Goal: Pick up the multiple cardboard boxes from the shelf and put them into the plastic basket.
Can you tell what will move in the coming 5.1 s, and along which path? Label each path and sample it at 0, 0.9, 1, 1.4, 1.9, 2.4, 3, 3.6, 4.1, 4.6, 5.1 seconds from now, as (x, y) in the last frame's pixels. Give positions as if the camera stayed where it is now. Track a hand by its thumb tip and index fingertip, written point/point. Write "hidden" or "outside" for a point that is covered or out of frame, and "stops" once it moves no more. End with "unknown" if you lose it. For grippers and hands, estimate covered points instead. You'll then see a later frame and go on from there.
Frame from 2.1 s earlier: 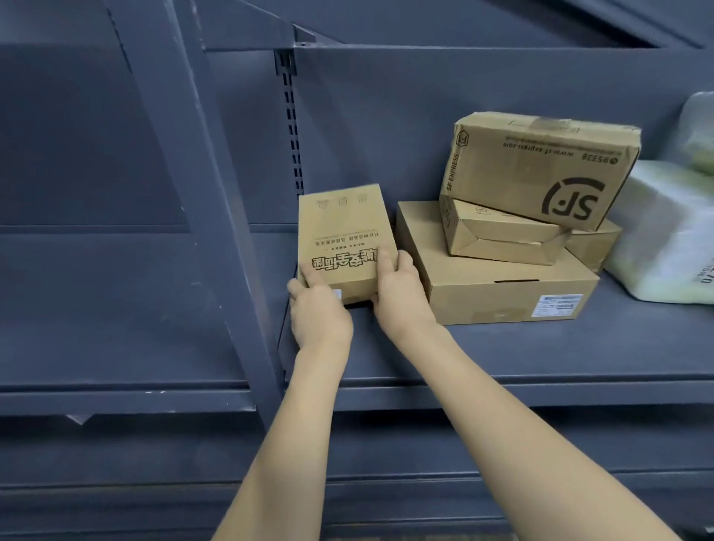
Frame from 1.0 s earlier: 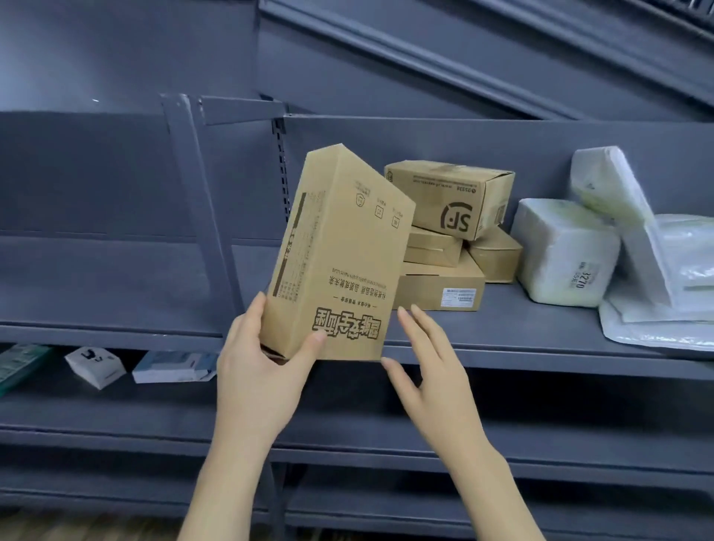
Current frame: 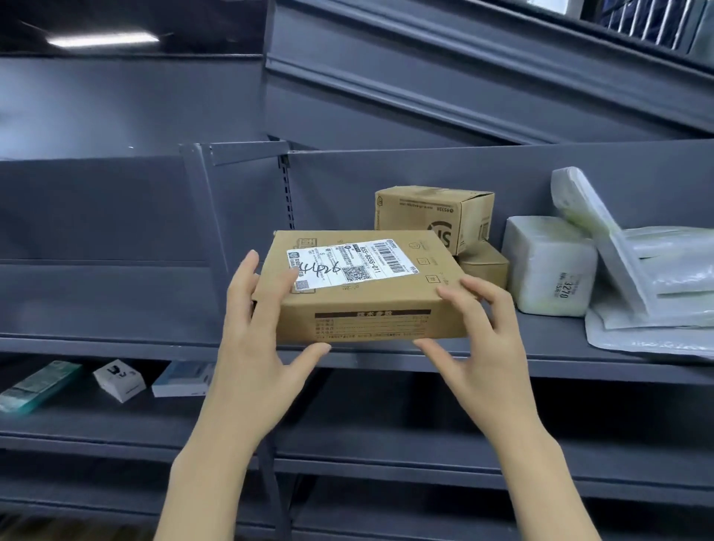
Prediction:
flat printed cardboard box with shipping label: (361, 283) (374, 284) (371, 284) (363, 290) (371, 248) (387, 214) (377, 261) (299, 397) outside outside outside
left hand: (322, 345)/(304, 266) (325, 372)/(291, 276) (286, 331)/(272, 264) (299, 294)/(245, 222) (363, 325)/(302, 284) (360, 337)/(310, 266) (342, 383)/(319, 308) (268, 512)/(236, 433) outside outside outside
right hand: (420, 341)/(440, 287) (433, 335)/(448, 289) (432, 334)/(449, 288) (438, 326)/(453, 273) (367, 365)/(425, 283) (419, 337)/(452, 263) (406, 379)/(437, 306) (317, 516)/(341, 428) outside outside outside

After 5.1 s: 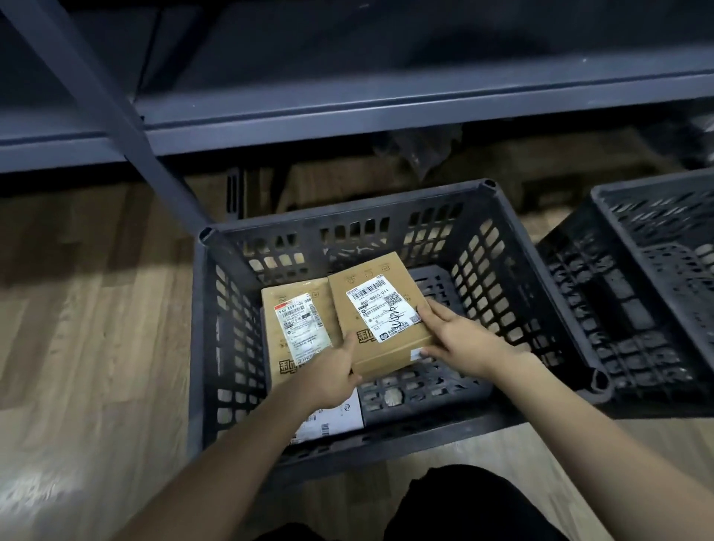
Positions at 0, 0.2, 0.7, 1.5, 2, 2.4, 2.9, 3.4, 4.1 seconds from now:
left hand: (362, 373)/(358, 328) (358, 371)/(356, 324) (346, 366)/(346, 359) (353, 369)/(353, 320) (354, 370)/(356, 322) (354, 371)/(356, 318) (354, 370)/(354, 319) (343, 367)/(339, 327) unknown
right hand: (417, 345)/(416, 294) (413, 346)/(414, 303) (417, 358)/(410, 337) (387, 356)/(372, 300) (397, 361)/(373, 319) (398, 364)/(382, 302) (403, 362)/(385, 310) (413, 347)/(392, 304) unknown

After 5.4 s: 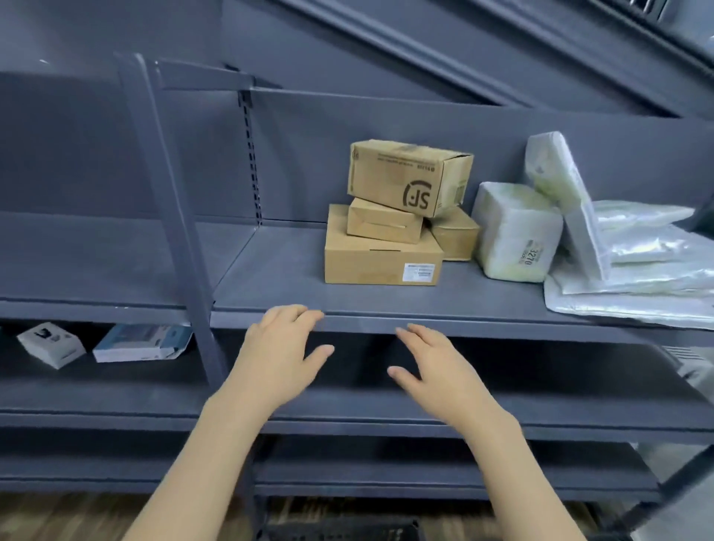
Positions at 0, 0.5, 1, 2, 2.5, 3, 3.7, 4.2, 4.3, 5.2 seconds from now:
SF Express cardboard box: (408, 177) (408, 177) (412, 178) (333, 212) (301, 237) (285, 222) (281, 217) (296, 215) (293, 213) (266, 193)
left hand: (332, 339)/(324, 303) (378, 199)/(364, 166) (369, 176)/(367, 132) (267, 239)/(264, 212) (249, 286)/(199, 234) (189, 238)/(195, 250) (181, 220)/(202, 232) (215, 283)/(194, 215) (218, 280)/(173, 179) (198, 291)/(161, 200)
right hand: (388, 361)/(395, 318) (432, 205)/(448, 170) (414, 181)/(435, 147) (377, 273)/(390, 207) (332, 292)/(404, 207) (327, 275)/(369, 216) (309, 269)/(352, 212) (328, 277)/(354, 227) (330, 277)/(352, 227) (326, 272)/(373, 179)

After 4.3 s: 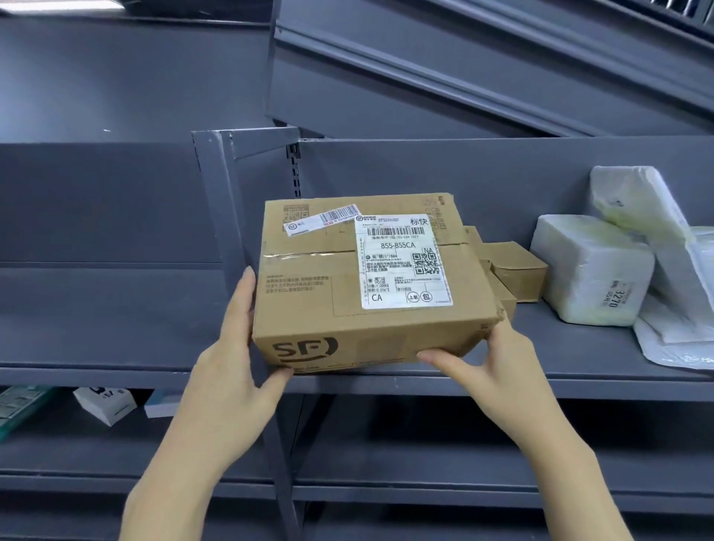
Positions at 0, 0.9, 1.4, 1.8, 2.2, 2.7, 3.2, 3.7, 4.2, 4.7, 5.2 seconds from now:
SF Express cardboard box: (374, 282) (347, 265) (361, 296) (409, 448) outside outside outside outside outside stops
left hand: (301, 365)/(262, 265) (279, 378)/(257, 297) (306, 399)/(278, 324) (347, 536)/(342, 444) outside outside outside outside outside outside outside
right hand: (422, 355)/(445, 297) (419, 351)/(482, 252) (437, 388)/(498, 288) outside/(527, 463) outside outside outside outside outside outside outside

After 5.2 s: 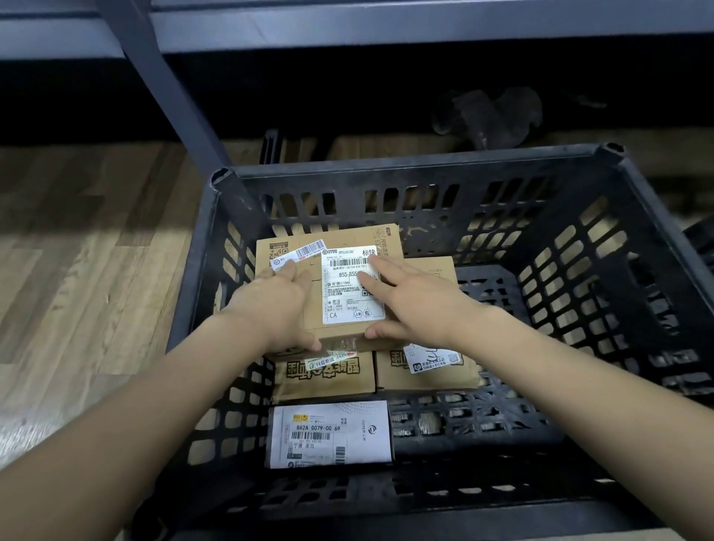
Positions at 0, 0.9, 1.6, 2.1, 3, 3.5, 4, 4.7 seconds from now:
left hand: (323, 345)/(309, 266) (272, 345)/(309, 317) (313, 351)/(302, 254) (312, 352)/(304, 258) unknown
right hand: (360, 328)/(355, 266) (416, 329)/(364, 299) (372, 340)/(354, 257) (358, 333)/(356, 260) unknown

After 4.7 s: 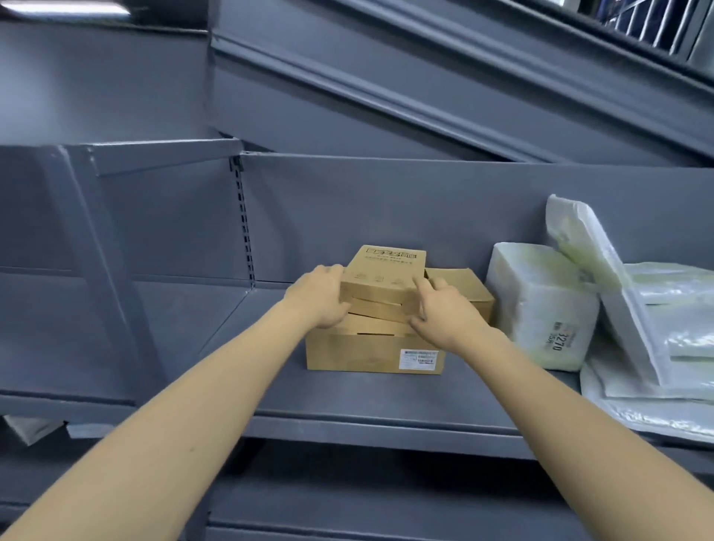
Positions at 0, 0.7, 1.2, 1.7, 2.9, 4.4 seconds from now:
flat printed cardboard box with shipping label: (383, 281) (366, 283) (276, 357) (234, 402) (354, 447) (349, 431)
left hand: (347, 303)/(342, 271) (339, 292)/(336, 295) (214, 459)/(215, 402) (186, 539)/(125, 446) outside/(186, 449) outside/(232, 441)
right hand: (407, 314)/(415, 278) (387, 322)/(400, 281) (326, 476)/(350, 396) (335, 514)/(349, 433) (443, 513)/(454, 422) outside/(426, 480)

